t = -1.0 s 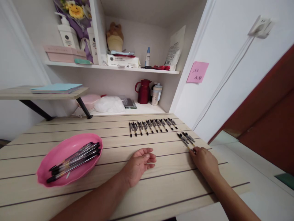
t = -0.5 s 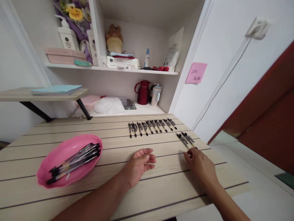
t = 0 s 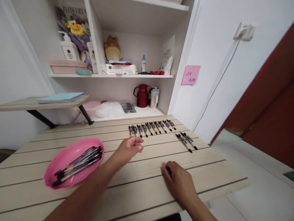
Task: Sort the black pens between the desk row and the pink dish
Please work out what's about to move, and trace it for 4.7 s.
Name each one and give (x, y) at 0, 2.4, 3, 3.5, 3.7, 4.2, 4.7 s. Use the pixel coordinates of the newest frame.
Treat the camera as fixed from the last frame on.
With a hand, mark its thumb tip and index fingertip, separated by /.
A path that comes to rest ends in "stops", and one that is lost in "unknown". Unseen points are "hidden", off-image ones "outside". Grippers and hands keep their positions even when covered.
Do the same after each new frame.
black pen with clear barrel: hidden (86, 141) (146, 154) (146, 158) (147, 162) stops
black pen cap: hidden (94, 135) (148, 142) (149, 146) (156, 140) (176, 134) (177, 137)
left hand: (142, 147)/(143, 143) (83, 151)/(85, 148) (148, 151)/(149, 154) (149, 154)/(151, 152) (150, 157)/(154, 155) stops
right hand: (165, 168)/(168, 174) (184, 146)/(184, 147) (149, 141)/(146, 143) (151, 139)/(147, 142) (159, 134)/(157, 136) (175, 137)/(178, 138) (175, 140)/(178, 142)

